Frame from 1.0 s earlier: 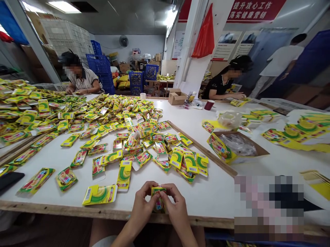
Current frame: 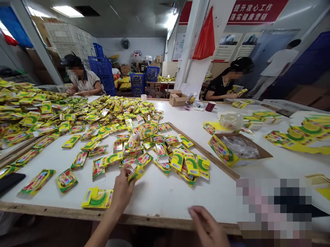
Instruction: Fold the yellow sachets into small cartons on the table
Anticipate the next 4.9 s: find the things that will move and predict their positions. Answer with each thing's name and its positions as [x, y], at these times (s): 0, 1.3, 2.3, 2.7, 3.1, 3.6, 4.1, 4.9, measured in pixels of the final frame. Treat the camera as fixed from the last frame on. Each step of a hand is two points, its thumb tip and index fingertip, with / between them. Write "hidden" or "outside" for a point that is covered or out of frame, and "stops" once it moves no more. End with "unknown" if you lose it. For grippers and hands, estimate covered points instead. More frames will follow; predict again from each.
small yellow-green carton: [135, 174] [159, 201] [173, 207] hidden hidden hidden hidden hidden
small yellow-green carton: [98, 198] [98, 198] [98, 198] [100, 197] [142, 209] [159, 203] [160, 205] [162, 204]
left hand: [134, 178]/[131, 167] [157, 191]/[159, 186] [143, 191]/[146, 184] [109, 202]/[115, 193] [145, 194]/[143, 199] [150, 186]/[149, 180] [157, 193]/[160, 189] [160, 189]/[162, 190]

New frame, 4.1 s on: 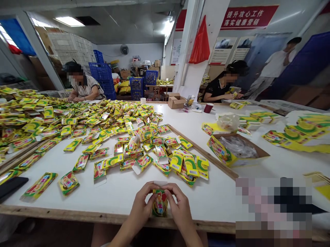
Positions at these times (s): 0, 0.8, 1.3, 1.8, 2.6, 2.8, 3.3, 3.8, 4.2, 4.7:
small yellow-green carton: [159, 203] [161, 202] [177, 204] hidden hidden hidden hidden hidden hidden hidden
small yellow-green carton: [143, 163] [143, 163] [143, 163] [143, 163] [144, 190] [151, 201] [155, 202] [154, 202] [155, 200] [197, 221]
left hand: [157, 193]/[160, 189] [160, 189]/[162, 191] [155, 189]/[156, 181] [142, 172]/[142, 172] [138, 178]/[140, 182] [146, 186]/[146, 187] [152, 192]/[155, 191] [153, 191]/[155, 189] [154, 187]/[156, 189] [144, 182]/[146, 175]
right hand: [167, 189]/[163, 188] [165, 189]/[163, 190] [187, 201]/[183, 199] [196, 213]/[193, 213] [162, 196]/[160, 190] [154, 194]/[157, 184] [161, 188]/[157, 187] [159, 191]/[156, 189] [159, 187]/[157, 188] [198, 209]/[195, 208]

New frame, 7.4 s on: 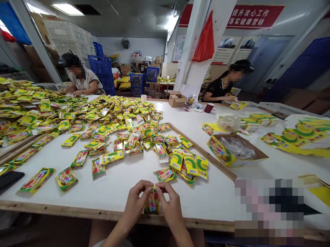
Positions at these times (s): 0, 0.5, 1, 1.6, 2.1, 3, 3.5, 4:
small yellow-green carton: [152, 200] [202, 223] hidden hidden hidden hidden hidden hidden
small yellow-green carton: [112, 156] [112, 156] [120, 164] [147, 200] [146, 198] [145, 201] [191, 223] hidden
small yellow-green carton: [135, 151] [135, 151] [135, 151] [135, 151] [135, 151] [135, 151] [135, 151] [144, 170]
left hand: [151, 187]/[154, 186] [133, 175]/[133, 166] [114, 168]/[115, 165] [144, 189]/[144, 184] [143, 188]/[145, 183] [143, 188]/[146, 189] [136, 176]/[136, 167] [137, 172]/[137, 165]
right hand: [158, 187]/[155, 188] [206, 212]/[201, 209] [176, 209]/[174, 213] [153, 191]/[153, 185] [152, 188]/[150, 183] [151, 189]/[148, 191] [194, 211]/[191, 212] unknown

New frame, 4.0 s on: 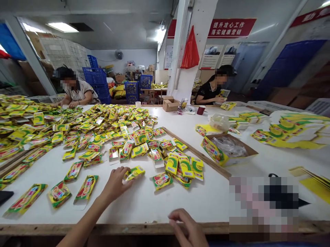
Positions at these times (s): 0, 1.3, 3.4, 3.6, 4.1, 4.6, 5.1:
small yellow-green carton: [134, 174] [141, 202] hidden hidden hidden hidden hidden
small yellow-green carton: [87, 189] [87, 189] [89, 185] [116, 191] [141, 197] [140, 204] [138, 204]
left hand: [132, 178]/[133, 171] [140, 197]/[140, 186] [91, 189]/[84, 178] [109, 201]/[113, 181] [135, 199]/[134, 186] [138, 198]/[139, 189] [137, 194]/[136, 183]

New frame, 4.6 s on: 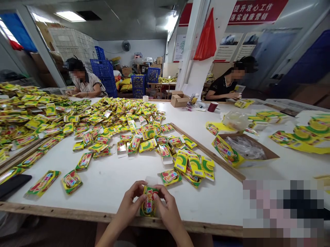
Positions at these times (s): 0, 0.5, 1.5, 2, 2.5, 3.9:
small yellow-green carton: [150, 202] [147, 201] [148, 203] [196, 220] hidden hidden
small yellow-green carton: [171, 177] [171, 177] [171, 177] [171, 177] [170, 180] [162, 202]
left hand: [146, 194]/[147, 185] [146, 191]/[145, 179] [147, 192]/[149, 192] [145, 190]/[147, 185] [161, 191]/[165, 174] [159, 194]/[159, 185]
right hand: [154, 193]/[151, 189] [153, 188]/[152, 181] [151, 191]/[149, 191] [196, 207]/[192, 209] [188, 215]/[183, 216] [169, 192]/[165, 188]

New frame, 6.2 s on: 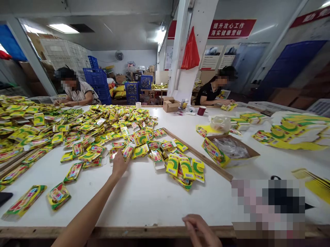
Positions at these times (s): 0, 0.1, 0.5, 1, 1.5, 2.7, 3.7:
small yellow-green carton: [127, 152] [126, 161] [147, 200] [147, 207] [143, 206] stops
left hand: [130, 156]/[125, 148] [129, 165]/[123, 157] [148, 214]/[142, 191] [144, 204]/[145, 191] [141, 199]/[140, 188] [143, 192]/[144, 193] [143, 195]/[145, 196]

